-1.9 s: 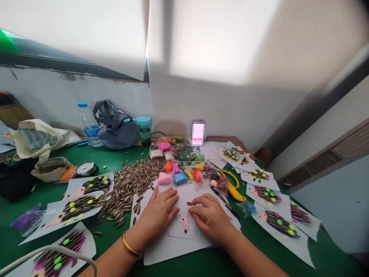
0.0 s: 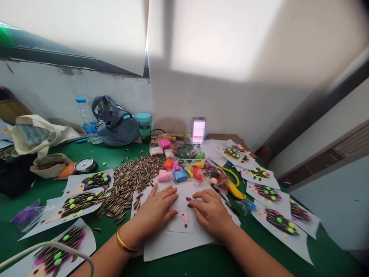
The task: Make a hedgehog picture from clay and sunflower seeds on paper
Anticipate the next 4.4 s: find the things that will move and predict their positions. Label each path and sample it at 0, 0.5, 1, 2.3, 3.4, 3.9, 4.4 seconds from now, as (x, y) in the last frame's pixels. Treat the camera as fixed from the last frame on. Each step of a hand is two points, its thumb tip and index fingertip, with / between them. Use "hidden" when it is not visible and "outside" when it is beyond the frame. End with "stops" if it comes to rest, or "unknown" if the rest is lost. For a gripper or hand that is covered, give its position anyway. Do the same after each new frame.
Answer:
small paper with hedgehog outline and pink clay face: (183, 212) (183, 212) (183, 212) (185, 212) (186, 207) (184, 203) (184, 203)
pink plastic clay knife: hidden hidden hidden hidden (211, 199) (208, 196) (190, 202)
small brown clay leg: (190, 205) (189, 205) (180, 207) stops
left hand: (176, 211)/(181, 197) (176, 211)/(180, 197) (176, 211)/(180, 197) (177, 236)/(180, 197) (177, 228)/(187, 202) (173, 227)/(188, 206) (167, 223)/(190, 216)
right hand: (196, 208)/(188, 205) (196, 208)/(188, 206) (198, 209)/(189, 206) (202, 204)/(193, 191) (219, 197)/(216, 198) (215, 197)/(214, 201) (196, 199)/(192, 201)

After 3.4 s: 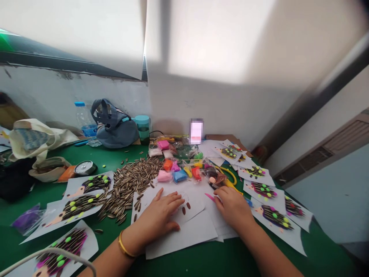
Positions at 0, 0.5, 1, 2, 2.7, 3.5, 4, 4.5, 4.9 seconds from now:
pink plastic clay knife: (210, 197) (207, 195) (189, 201) (188, 201) (183, 204) (187, 201) (193, 198) (189, 206) (189, 206)
left hand: (178, 227)/(186, 202) (174, 226)/(187, 205) (168, 223)/(190, 215) (170, 221)/(189, 215) (168, 221)/(189, 216) (171, 220)/(189, 213) (172, 219)/(190, 211) (176, 218)/(191, 212) (175, 218)/(192, 212)
right hand: (217, 195)/(215, 196) (214, 196)/(213, 199) (195, 198)/(191, 200) (192, 198)/(189, 200) (187, 202)/(185, 204) (194, 200)/(190, 201) (198, 197)/(196, 199) (193, 204)/(193, 207) (194, 204)/(193, 206)

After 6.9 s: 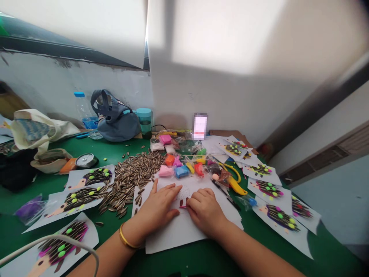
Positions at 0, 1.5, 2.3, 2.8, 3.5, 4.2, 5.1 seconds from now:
pink plastic clay knife: (184, 207) (196, 191) (193, 193) (196, 190) (197, 188) (196, 185) (200, 185)
left hand: (174, 209)/(183, 189) (181, 210)/(187, 202) (187, 217)/(192, 201) (188, 218)/(191, 201) (170, 194)/(177, 189) (159, 180)/(160, 182) (177, 217)/(184, 188)
right hand: (187, 204)/(188, 207) (200, 191)/(199, 194) (197, 191)/(194, 193) (200, 191)/(198, 192) (203, 188)/(200, 188) (200, 192)/(194, 186) (200, 197)/(197, 198)

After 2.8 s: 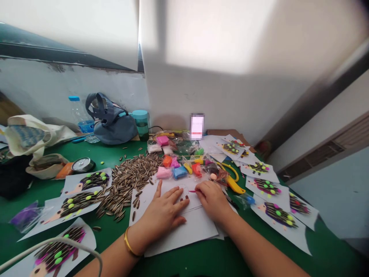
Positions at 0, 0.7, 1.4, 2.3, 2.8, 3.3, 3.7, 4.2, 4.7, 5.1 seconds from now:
small paper with hedgehog outline and pink clay face: (185, 196) (181, 204) stops
left hand: (187, 220)/(190, 202) (168, 196)/(175, 191) (156, 183)/(158, 184) (176, 219)/(182, 189) (191, 225)/(189, 196) (185, 222)/(185, 193) (185, 222)/(183, 191) (186, 222)/(182, 191) unknown
right hand: (199, 191)/(197, 193) (202, 189)/(198, 188) (198, 192)/(192, 187) (199, 198)/(196, 199) (198, 197)/(196, 198) (198, 196)/(195, 199) (197, 206)/(192, 205) (196, 210)/(191, 210) (195, 209)/(191, 209) (195, 210)/(193, 213)

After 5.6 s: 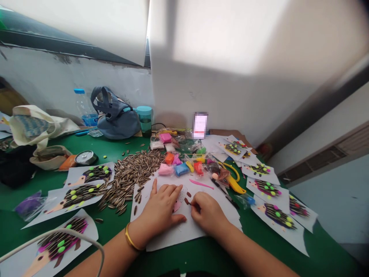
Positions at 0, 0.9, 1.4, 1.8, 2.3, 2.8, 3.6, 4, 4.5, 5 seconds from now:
pink plastic clay knife: (201, 183) (201, 183) (201, 183) (201, 183) (201, 183) (201, 183) (200, 191) (202, 188) stops
right hand: (196, 207)/(194, 208) (198, 200)/(196, 202) (198, 200)/(196, 202) (198, 199)/(195, 201) (203, 191)/(200, 191) (207, 190)/(204, 189) (202, 190)/(203, 193) (205, 188)/(202, 188) (202, 189)/(201, 192) (201, 189)/(199, 191)

